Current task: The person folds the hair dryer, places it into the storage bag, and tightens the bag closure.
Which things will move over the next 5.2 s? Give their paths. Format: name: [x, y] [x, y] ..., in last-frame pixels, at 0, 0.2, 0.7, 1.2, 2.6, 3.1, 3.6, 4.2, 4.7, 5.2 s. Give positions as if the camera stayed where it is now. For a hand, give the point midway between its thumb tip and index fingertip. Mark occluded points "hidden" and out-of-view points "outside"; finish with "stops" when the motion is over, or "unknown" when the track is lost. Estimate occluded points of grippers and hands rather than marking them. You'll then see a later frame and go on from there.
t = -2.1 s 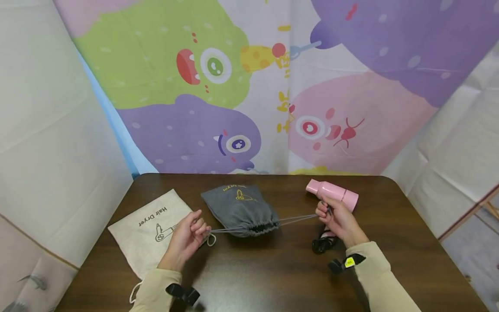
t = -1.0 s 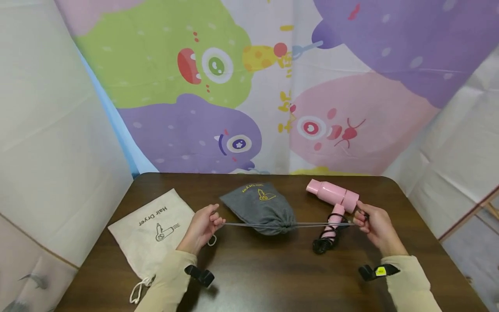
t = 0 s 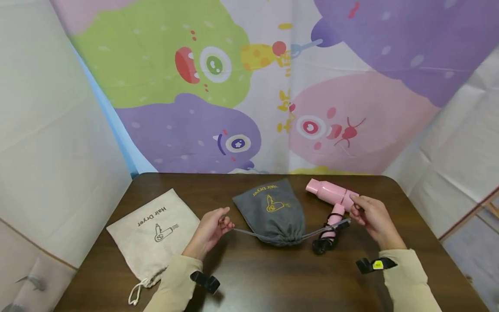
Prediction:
left hand: [225, 211] [227, 208] [241, 204] [245, 200] [261, 183] [276, 181] [295, 184] [309, 191] [316, 194] [323, 196]
right hand: [346, 199] [334, 192] [301, 190] [289, 192] [322, 192] [345, 201] [339, 217] [329, 218] [327, 220] [329, 225]

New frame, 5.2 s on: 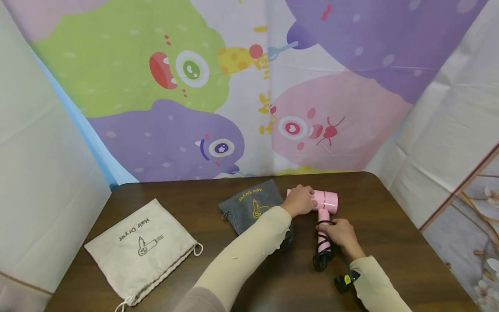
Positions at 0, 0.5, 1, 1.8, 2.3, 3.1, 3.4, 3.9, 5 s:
pink hair dryer with black cord: [321, 212] [321, 211] [318, 210] [308, 208] [298, 207] [281, 209] [274, 211] [264, 214] [255, 219]
left hand: [309, 196] [304, 191] [296, 187] [285, 189] [275, 194] [256, 199] [250, 201] [240, 207] [234, 211]
right hand: [316, 224] [315, 221] [313, 220] [310, 218] [302, 219] [289, 218] [282, 216] [279, 210] [275, 224]

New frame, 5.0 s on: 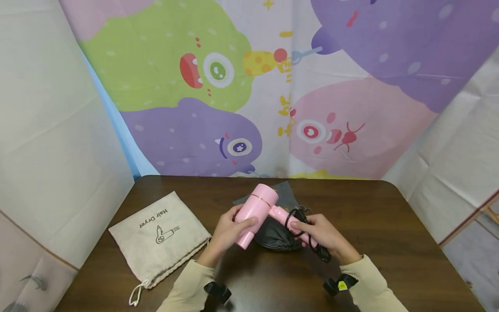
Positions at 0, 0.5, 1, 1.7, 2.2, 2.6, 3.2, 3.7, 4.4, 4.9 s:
pink hair dryer with black cord: [271, 217] [270, 218] [268, 216] [263, 217] [265, 223] [263, 226] stops
left hand: [249, 209] [249, 210] [249, 209] [248, 213] [244, 201] [245, 197] [242, 198] [240, 203] stops
right hand: [289, 224] [287, 225] [285, 221] [279, 218] [280, 221] [279, 222] [276, 224] [268, 225] [269, 221] [269, 216]

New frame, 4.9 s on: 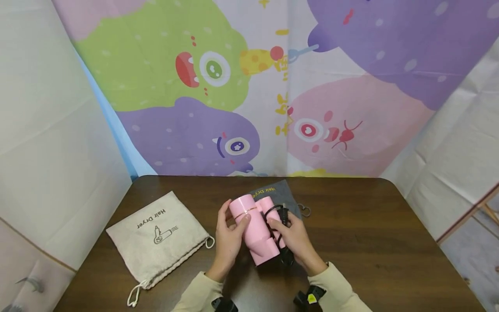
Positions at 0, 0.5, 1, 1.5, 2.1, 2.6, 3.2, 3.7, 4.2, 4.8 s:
left hand: [238, 205] [233, 203] [228, 203] [230, 203] [233, 205] [226, 210] [199, 220] [191, 238] [189, 244] [188, 243]
right hand: [267, 215] [265, 217] [267, 222] [269, 227] [274, 224] [276, 224] stops

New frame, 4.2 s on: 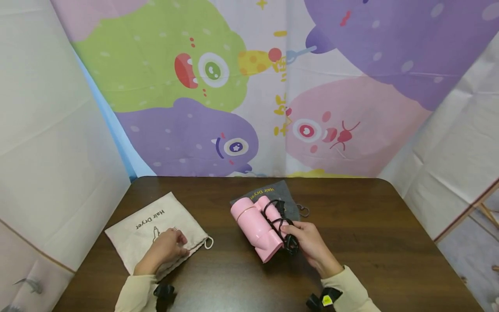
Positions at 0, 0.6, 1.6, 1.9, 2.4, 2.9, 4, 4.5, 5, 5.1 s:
pink hair dryer with black cord: [263, 227] [263, 228] [261, 230] [256, 233] [248, 239] [242, 242] [235, 251] [231, 251] [227, 249] [227, 249]
cream drawstring bag: [156, 237] [156, 237] [162, 239] [166, 237] [174, 236] [178, 235] [186, 236] [188, 236] stops
left hand: [188, 245] [187, 243] [195, 234] [199, 228] [205, 219] [209, 215] [215, 216] [220, 215] stops
right hand: [277, 226] [278, 226] [277, 228] [272, 230] [264, 235] [257, 239] [244, 247] [237, 243] [233, 239] [232, 239]

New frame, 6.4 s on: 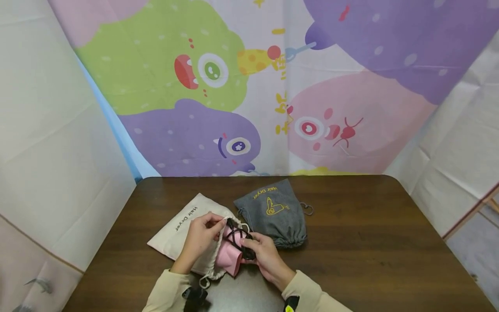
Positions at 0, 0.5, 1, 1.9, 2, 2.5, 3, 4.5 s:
left hand: [225, 218] [226, 219] [226, 222] [227, 227] [228, 227] [230, 226] [228, 228] [226, 234]
right hand: [238, 233] [233, 230] [220, 227] [218, 233] [220, 237] [233, 235] [243, 222] [247, 230]

